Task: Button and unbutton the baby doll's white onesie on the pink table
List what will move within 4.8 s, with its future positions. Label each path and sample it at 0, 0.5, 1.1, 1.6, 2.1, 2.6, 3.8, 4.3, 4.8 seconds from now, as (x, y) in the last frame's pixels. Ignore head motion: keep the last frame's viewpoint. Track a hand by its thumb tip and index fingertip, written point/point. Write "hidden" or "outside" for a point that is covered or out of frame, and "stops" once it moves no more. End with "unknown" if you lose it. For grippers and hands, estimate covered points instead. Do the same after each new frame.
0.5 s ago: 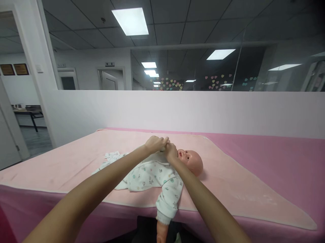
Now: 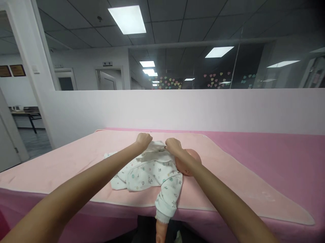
left hand: (145, 146)/(150, 142) (160, 142)/(160, 141) (156, 147)/(151, 152) (153, 147)/(151, 151) stops
right hand: (165, 145)/(166, 143) (183, 148)/(183, 151) (194, 151)/(185, 153) (196, 151)/(186, 152) (195, 152)/(185, 151) (194, 152)/(185, 152) (195, 153)/(186, 152) (195, 153)/(186, 153) (204, 153)/(199, 151)

